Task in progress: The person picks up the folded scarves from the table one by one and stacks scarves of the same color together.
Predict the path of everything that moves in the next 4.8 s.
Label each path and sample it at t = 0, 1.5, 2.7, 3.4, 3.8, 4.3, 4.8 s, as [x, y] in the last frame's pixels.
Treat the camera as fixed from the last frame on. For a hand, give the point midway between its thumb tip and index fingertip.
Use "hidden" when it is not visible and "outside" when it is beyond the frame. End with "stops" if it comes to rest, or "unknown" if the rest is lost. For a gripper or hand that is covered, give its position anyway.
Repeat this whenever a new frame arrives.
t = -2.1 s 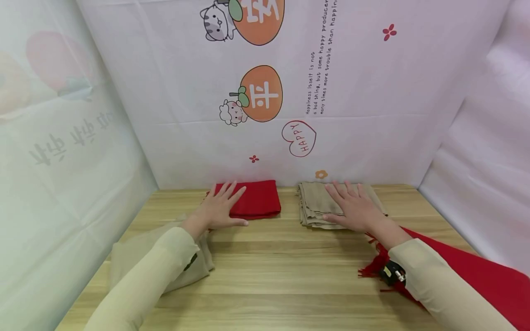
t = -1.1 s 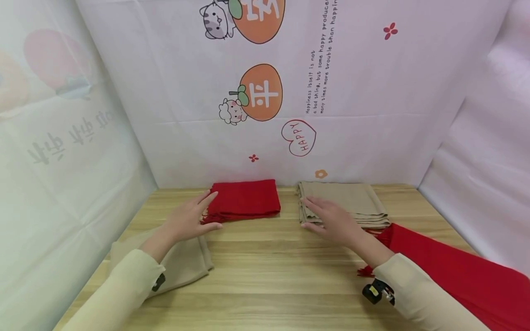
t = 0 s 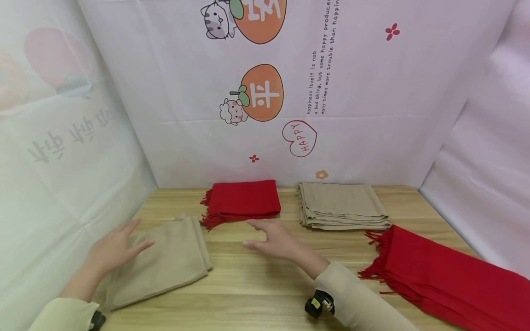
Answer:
left hand: [152, 230] [122, 250] [126, 258] [127, 258] [127, 258] [128, 254] [134, 247]
right hand: [249, 232] [211, 242] [197, 253] [198, 254] [198, 253] [194, 251] [196, 248]

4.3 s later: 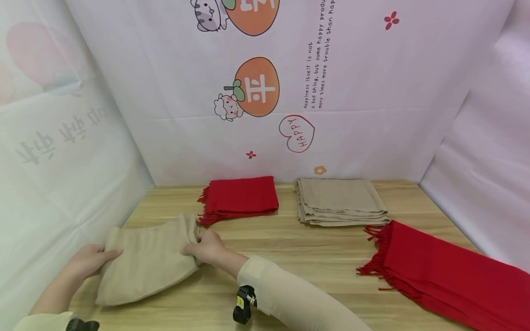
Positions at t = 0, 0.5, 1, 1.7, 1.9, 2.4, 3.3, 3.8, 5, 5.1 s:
folded beige scarf with smooth edge: [151, 259] [153, 258] [159, 253] [174, 248] [180, 248] [197, 248] [215, 251] [222, 253] [232, 258] [233, 258]
left hand: [123, 254] [129, 247] [135, 240] [153, 234] [158, 233] [174, 233] [193, 233] [201, 233] [209, 240] [209, 241]
right hand: [190, 250] [192, 248] [196, 245] [210, 243] [216, 243] [232, 244] [251, 252] [258, 255] [268, 263] [269, 264]

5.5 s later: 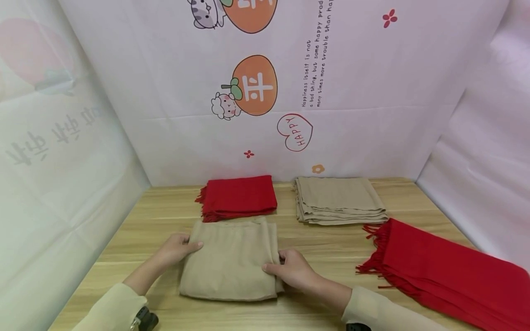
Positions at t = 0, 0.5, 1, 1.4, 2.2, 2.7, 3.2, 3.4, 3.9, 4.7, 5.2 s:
folded beige scarf with smooth edge: [233, 259] [233, 260] [233, 260] [233, 260] [220, 253] stops
left hand: [207, 245] [208, 246] [206, 248] [205, 248] [197, 236] [205, 222] [239, 209] [258, 203] [303, 198] stops
right hand: [270, 265] [272, 270] [273, 271] [275, 272] [281, 266] [298, 244] [324, 221] [335, 215] [373, 193] [388, 189] [382, 199]

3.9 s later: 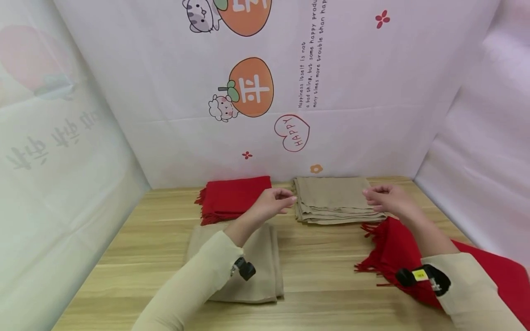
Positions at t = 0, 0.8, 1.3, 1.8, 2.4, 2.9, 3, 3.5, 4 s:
right hand: [370, 192] [385, 188] [379, 197] stops

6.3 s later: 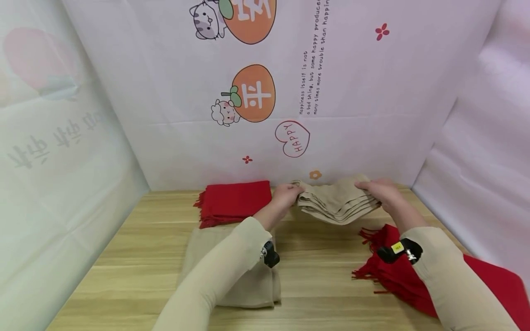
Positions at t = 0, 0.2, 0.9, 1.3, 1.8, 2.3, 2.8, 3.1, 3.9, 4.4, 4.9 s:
folded beige scarf with layered edges: [335, 200] [333, 199] [319, 199] [305, 201] [288, 204] [270, 209] [250, 214] [243, 218] [226, 235] [224, 241] [223, 247]
left hand: [309, 190] [307, 189] [289, 190] [274, 193] [255, 196] [238, 200] [216, 206] [207, 212] [190, 229] [188, 234] [188, 239]
right hand: [363, 188] [360, 187] [349, 186] [338, 188] [323, 192] [308, 199] [292, 206] [283, 211] [265, 227] [262, 233] [262, 241]

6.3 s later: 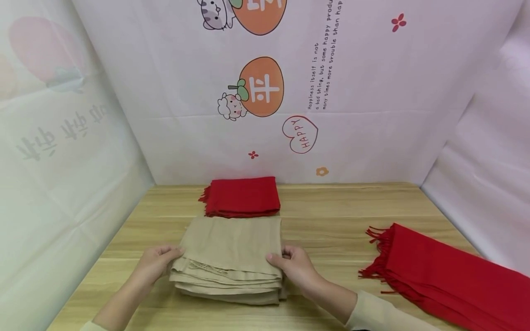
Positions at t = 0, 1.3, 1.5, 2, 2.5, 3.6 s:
left hand: [190, 252] [191, 258] [191, 259] [187, 254] [183, 245] [253, 225]
right hand: [273, 256] [274, 259] [275, 260] [278, 261] [289, 260] [338, 233]

